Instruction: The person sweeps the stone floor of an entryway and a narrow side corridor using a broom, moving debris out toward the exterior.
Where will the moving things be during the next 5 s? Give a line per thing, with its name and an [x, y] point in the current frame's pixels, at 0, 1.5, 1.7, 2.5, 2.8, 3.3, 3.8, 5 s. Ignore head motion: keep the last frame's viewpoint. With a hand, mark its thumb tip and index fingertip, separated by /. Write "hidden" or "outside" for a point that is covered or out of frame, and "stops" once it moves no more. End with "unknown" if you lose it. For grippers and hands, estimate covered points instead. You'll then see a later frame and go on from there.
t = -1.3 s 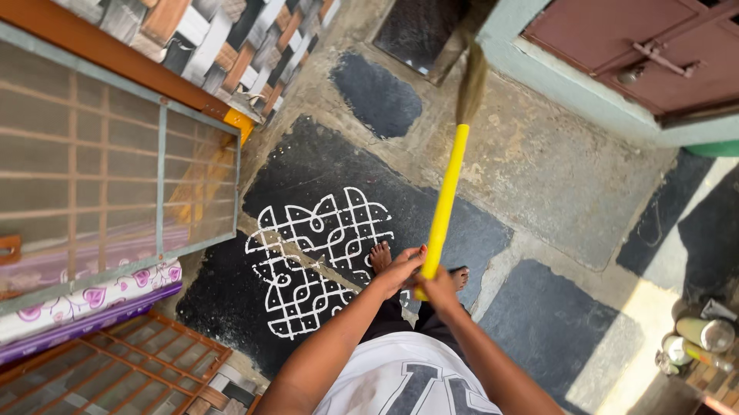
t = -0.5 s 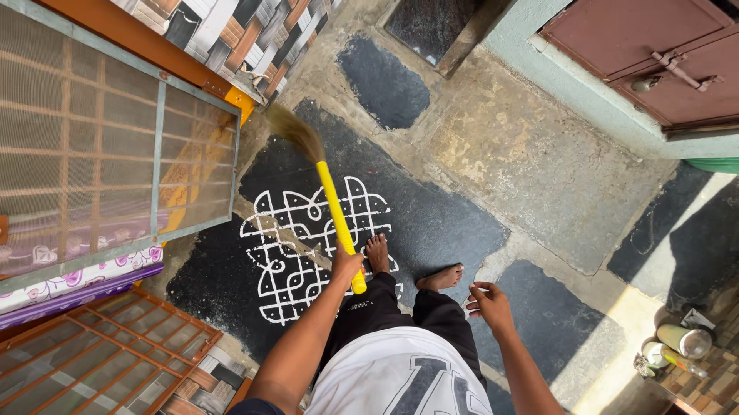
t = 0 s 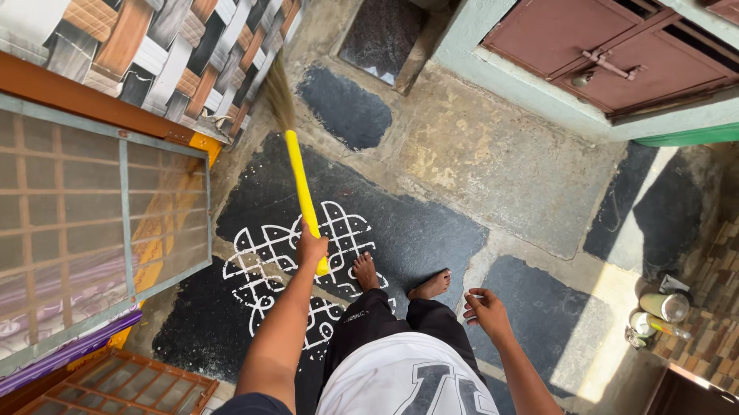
yellow-handled grass broom: [297, 164] [367, 106] [317, 82] [309, 44] [375, 79] [350, 26] [378, 47] [396, 39]
left hand: [325, 242]/[305, 218] [353, 205]/[342, 182] [330, 186]/[308, 161] [311, 131]/[298, 104] [334, 148]/[332, 121] [346, 102]/[336, 79] [346, 118]/[344, 88] [356, 101]/[355, 79]
right hand: [466, 294]/[469, 292] [473, 234]/[475, 235] [476, 230]/[477, 233] [477, 225]/[477, 230] [465, 216]/[465, 223] [458, 212]/[459, 218] [461, 224]/[462, 230] [441, 236]/[443, 243]

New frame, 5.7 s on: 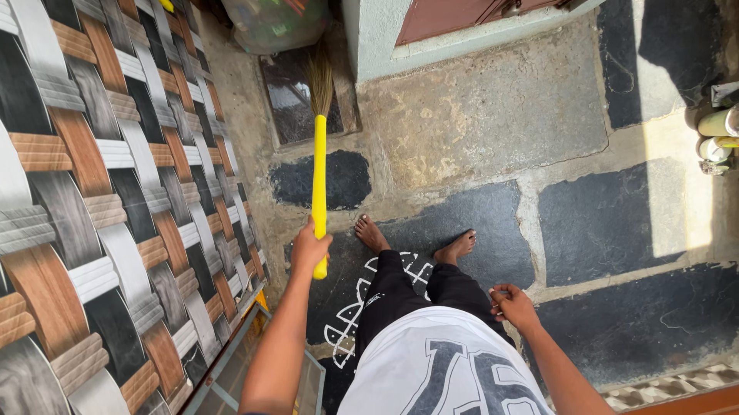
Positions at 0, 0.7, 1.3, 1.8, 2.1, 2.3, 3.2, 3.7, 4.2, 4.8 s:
yellow-handled grass broom: [320, 158] [410, 200] [511, 171] [514, 187] [475, 180] [507, 160] [523, 179] [534, 193] [565, 163] [488, 198]
left hand: [330, 240]/[314, 216] [440, 266]/[432, 258] [518, 238]/[515, 229] [439, 234]/[432, 231] [445, 241]/[439, 241] [434, 242]/[427, 240] [414, 236]/[410, 232] [421, 237]/[417, 233] [404, 243]/[400, 238] [459, 278]/[452, 272]
right hand: [492, 291]/[494, 290] [545, 289]/[544, 290] [557, 270]/[540, 279] [539, 284]/[541, 279] [519, 259]/[514, 253] [529, 239]/[529, 236] [534, 257]/[533, 256] [550, 297]/[542, 283] [540, 232]/[543, 231] [533, 278]/[537, 275]

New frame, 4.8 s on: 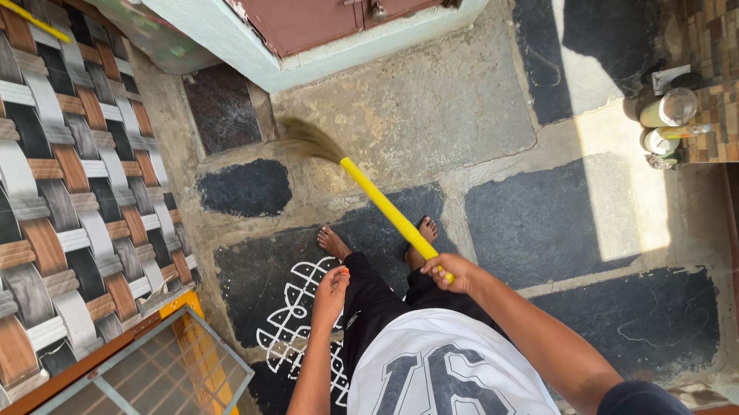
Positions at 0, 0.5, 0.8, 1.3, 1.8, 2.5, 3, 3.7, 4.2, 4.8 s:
yellow-handled grass broom: [372, 193] [521, 124] [414, 194] [468, 175] [440, 229] [616, 199] [536, 209] [478, 208] [592, 92] [423, 153]
left hand: [345, 275]/[345, 270] [354, 294]/[353, 288] [353, 299]/[351, 292] [355, 349]/[353, 340] [372, 332]/[370, 323] [400, 342]/[397, 332] [448, 335]/[443, 326] [438, 287]/[433, 280] [416, 257]/[412, 253] [391, 256]/[389, 251]
right hand: [425, 267]/[431, 264] [476, 231]/[484, 230] [448, 291]/[454, 284] [472, 253]/[477, 252] [476, 318]/[482, 314] [547, 261]/[557, 262] [515, 278]/[521, 276] [531, 278]/[534, 275] [552, 188]/[560, 187] [480, 232]/[486, 230]

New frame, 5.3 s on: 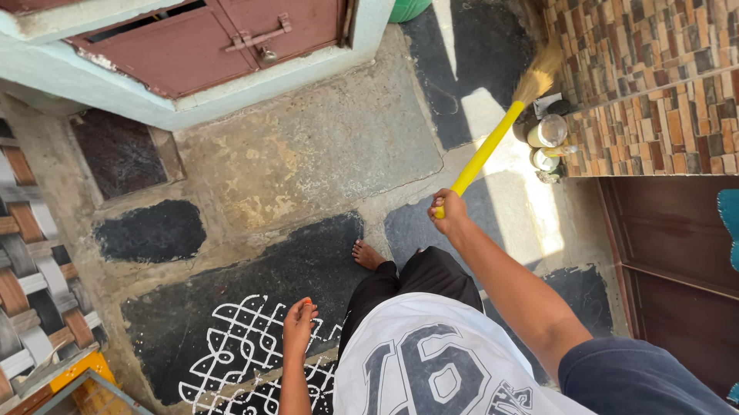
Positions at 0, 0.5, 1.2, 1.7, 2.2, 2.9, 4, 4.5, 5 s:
yellow-handled grass broom: [499, 133] [432, 123] [518, 80] [485, 115] [575, 46] outside [581, 22] outside outside
left hand: [308, 303]/[309, 299] [319, 281]/[318, 276] [376, 266]/[371, 265] [398, 246]/[391, 246] [394, 230]/[388, 232] [380, 140]/[374, 143] [383, 131]/[374, 137] [377, 140]/[369, 148] [402, 125]/[393, 133]
right hand: [436, 195]/[441, 196] [422, 194]/[430, 194] [479, 166]/[484, 167] [546, 201]/[548, 199] [502, 129]/[508, 131] [502, 91]/[503, 93] [526, 92]/[531, 97] [481, 18]/[488, 21] [549, 86]/[553, 85]

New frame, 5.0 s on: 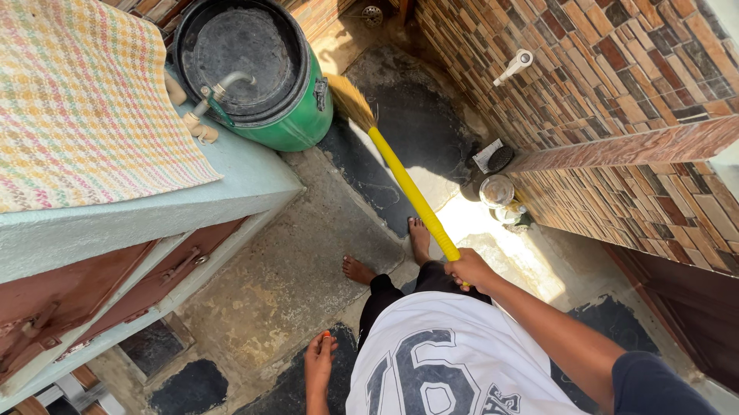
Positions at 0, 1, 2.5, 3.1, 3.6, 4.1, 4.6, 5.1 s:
yellow-handled grass broom: [398, 173] [428, 145] [402, 67] [370, 304] outside [426, 363] [443, 393] [518, 381]
left hand: [326, 334]/[325, 332] [336, 339]/[334, 337] [374, 278]/[370, 272] [433, 330]/[420, 326] outside outside/[457, 401] outside outside
right hand: [446, 267]/[451, 264] [465, 213]/[470, 211] [419, 134]/[424, 133] [452, 359]/[457, 350] [483, 343]/[483, 331] [605, 368]/[603, 351] [706, 353]/[698, 333] outside

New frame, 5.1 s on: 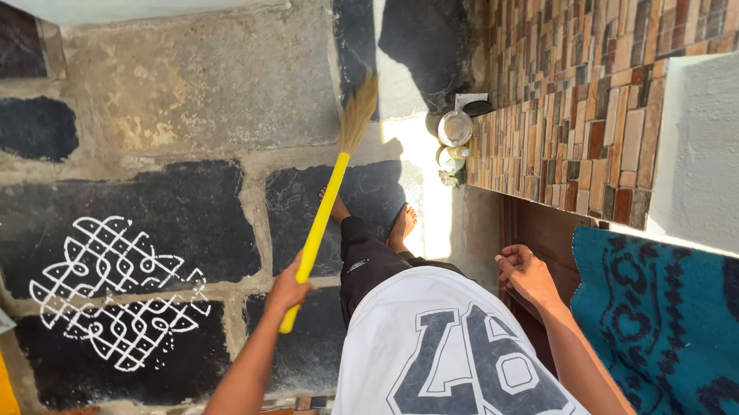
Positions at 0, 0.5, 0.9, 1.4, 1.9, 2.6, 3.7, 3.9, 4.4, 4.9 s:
yellow-handled grass broom: [328, 198] [288, 132] [302, 61] [285, 27] [336, 32] [356, 26] outside outside outside outside
left hand: [309, 284]/[301, 247] [221, 201]/[230, 167] [171, 124]/[199, 90] [234, 99]/[242, 65] [244, 67]/[263, 48] [259, 9]/[262, 16] outside outside outside outside
right hand: [499, 258]/[505, 254] [470, 273]/[476, 273] [447, 275]/[454, 275] [427, 264]/[434, 265] [405, 224]/[411, 227] [318, 38]/[321, 47] outside outside/[324, 3] outside outside

